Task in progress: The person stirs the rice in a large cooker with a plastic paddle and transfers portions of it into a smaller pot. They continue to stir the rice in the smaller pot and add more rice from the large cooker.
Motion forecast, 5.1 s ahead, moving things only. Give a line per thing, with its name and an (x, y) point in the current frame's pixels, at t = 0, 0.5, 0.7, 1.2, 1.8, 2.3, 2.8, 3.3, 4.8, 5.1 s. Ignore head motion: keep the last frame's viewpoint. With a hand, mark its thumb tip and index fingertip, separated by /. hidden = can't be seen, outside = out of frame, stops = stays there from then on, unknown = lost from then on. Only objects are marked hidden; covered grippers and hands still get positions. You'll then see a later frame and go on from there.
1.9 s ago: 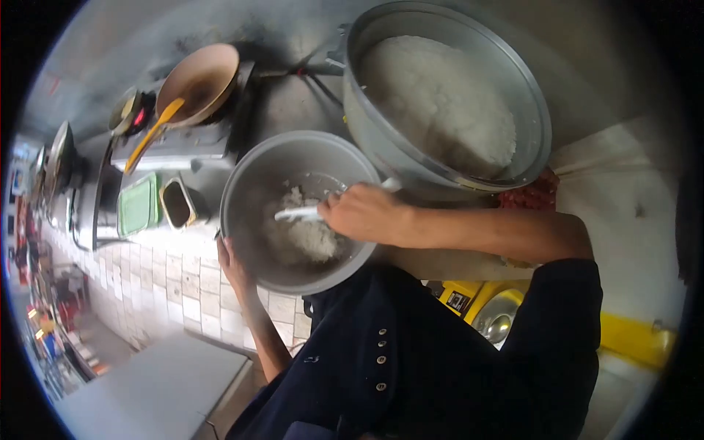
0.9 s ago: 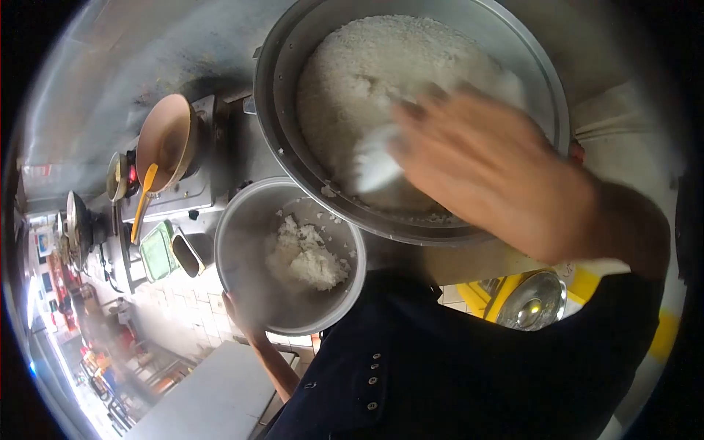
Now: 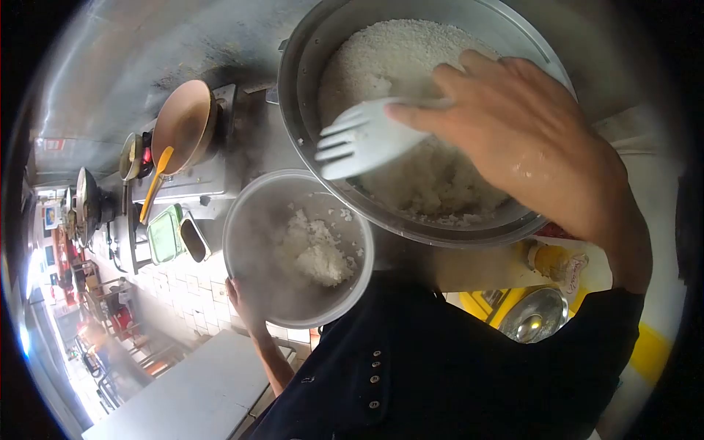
white slotted plastic rice paddle: (385, 132) (425, 119) (407, 131) (516, 155) (355, 94) (331, 98) (348, 118) (317, 148) (176, 217) (206, 113)
right hand: (478, 124)/(431, 114) (481, 115)/(450, 93) (495, 126)/(463, 101) (567, 164)/(533, 135) (420, 79)/(400, 62) (430, 121)/(377, 84) (428, 127)/(384, 97) (400, 161)/(350, 137) (234, 212)/(172, 209) (287, 108)/(225, 67)

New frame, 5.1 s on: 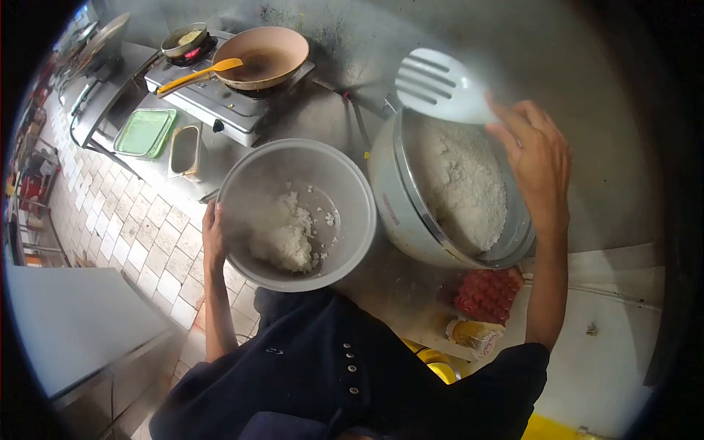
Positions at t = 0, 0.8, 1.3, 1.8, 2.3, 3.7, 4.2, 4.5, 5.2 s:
white slotted plastic rice paddle: (456, 92) (421, 132) (413, 143) (403, 148) (409, 98) (518, 225) (498, 226) stops
small grey metal pot: (297, 214) (297, 214) (297, 215) (296, 214) (297, 216) (285, 223) (282, 226) (289, 222) (287, 225)
left hand: (220, 204)/(227, 199) (220, 202)/(226, 200) (221, 203)/(225, 197) (221, 202)/(228, 199) (220, 203)/(227, 199) (216, 220)/(209, 207) (219, 215)/(213, 211) (220, 208)/(215, 204) (218, 214)/(210, 207)
right hand: (496, 128)/(494, 99) (453, 131)/(443, 115) (448, 131)/(438, 120) (445, 130)/(443, 122) (446, 100)/(442, 95) (534, 224)/(537, 228) (514, 228)/(512, 229) (511, 229)/(505, 228) (497, 221)/(504, 222)

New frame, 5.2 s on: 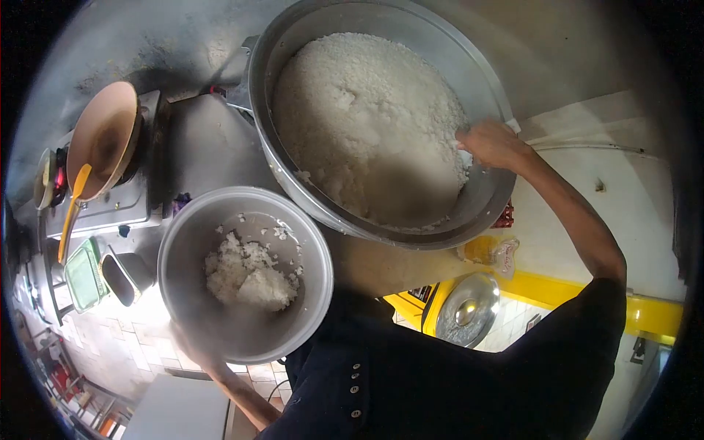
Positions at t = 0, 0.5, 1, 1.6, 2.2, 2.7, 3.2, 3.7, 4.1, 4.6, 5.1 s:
white slotted plastic rice paddle: (464, 152) (465, 153) (460, 154) (452, 166) (448, 167) (463, 137) (376, 196) (274, 268) (231, 280) (212, 253) (208, 271)
small grey metal pot: (245, 275) (245, 274) (244, 276) (245, 276) (241, 279) (241, 274) (243, 275) (236, 294) (230, 298) (224, 308) (227, 300)
right hand: (464, 147)/(473, 143) (464, 150)/(475, 150) (462, 152)/(474, 152) (452, 162)/(461, 163) (451, 165)/(455, 163) (464, 140)/(454, 136) (497, 110)/(490, 66) (289, 260)/(291, 257) (253, 282)/(260, 273) (223, 255)/(230, 248) (216, 262)/(222, 259)

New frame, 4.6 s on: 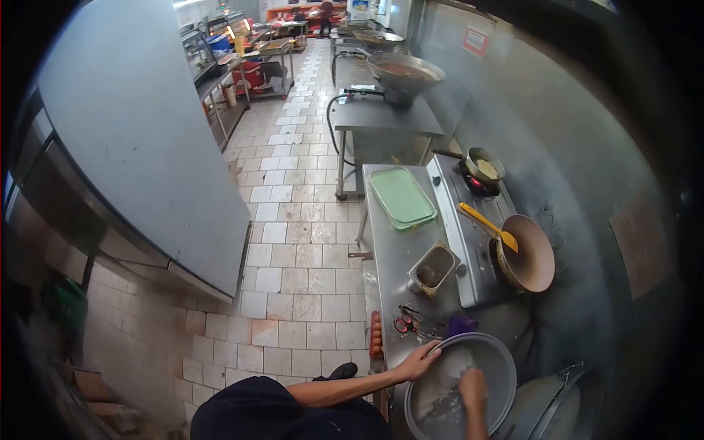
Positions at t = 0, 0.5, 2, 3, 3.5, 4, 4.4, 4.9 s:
white slotted plastic rice paddle: (463, 364) (476, 374) (462, 412) outside outside outside outside outside
small grey metal pot: (460, 389) (459, 389) (458, 395) (430, 380) (432, 385) stops
left hand: (441, 350)/(445, 343) (437, 346)/(438, 340) (435, 349)/(433, 341) (422, 338)/(415, 327) (430, 343)/(419, 330) (425, 343)/(416, 331) (427, 342)/(418, 328) (425, 350)/(421, 333)
right hand: (465, 374)/(467, 378) (488, 382)/(487, 385) (468, 437)/(468, 439) outside outside outside outside outside

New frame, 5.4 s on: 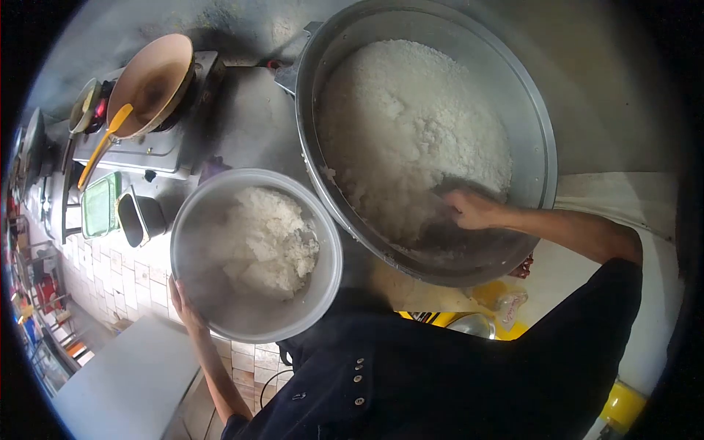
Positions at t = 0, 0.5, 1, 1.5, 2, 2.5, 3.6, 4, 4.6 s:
white slotted plastic rice paddle: (442, 205) (441, 203) (452, 206) (495, 148) (297, 233) (259, 266) (237, 330) (486, 209) (436, 139)
small grey metal pot: (256, 255) (256, 255) (255, 255) (254, 256) (257, 258) (235, 271) (253, 260) (257, 255) (257, 252)
left hand: (177, 287)/(173, 277) (183, 285)/(178, 272) (181, 288)/(176, 274) (176, 287)/(181, 272) (177, 281)/(179, 268) stops
right hand: (452, 211)/(450, 211) (452, 215)/(459, 216) (458, 216)/(465, 218) (493, 160)/(477, 150) (330, 253)/(335, 239) (287, 284)/(294, 279) (304, 361)/(300, 344) (560, 225)/(551, 197) (469, 132)/(466, 112)

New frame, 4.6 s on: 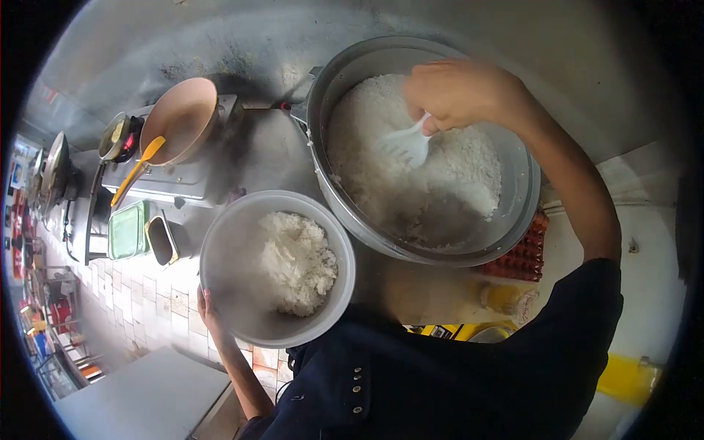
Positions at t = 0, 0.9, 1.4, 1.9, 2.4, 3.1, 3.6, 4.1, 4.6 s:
white slotted plastic rice paddle: (410, 142) (384, 149) (386, 124) (362, 109) (350, 114) (362, 103) (355, 121) (359, 132) (435, 157)
right hand: (433, 131)/(430, 117) (383, 138)/(394, 123) (380, 87)/(393, 131) (396, 4)/(415, 57) (352, 74)/(369, 111) (356, 82)/(368, 115) (354, 67)/(353, 71) (334, 80)/(346, 82) (479, 159)/(478, 151)

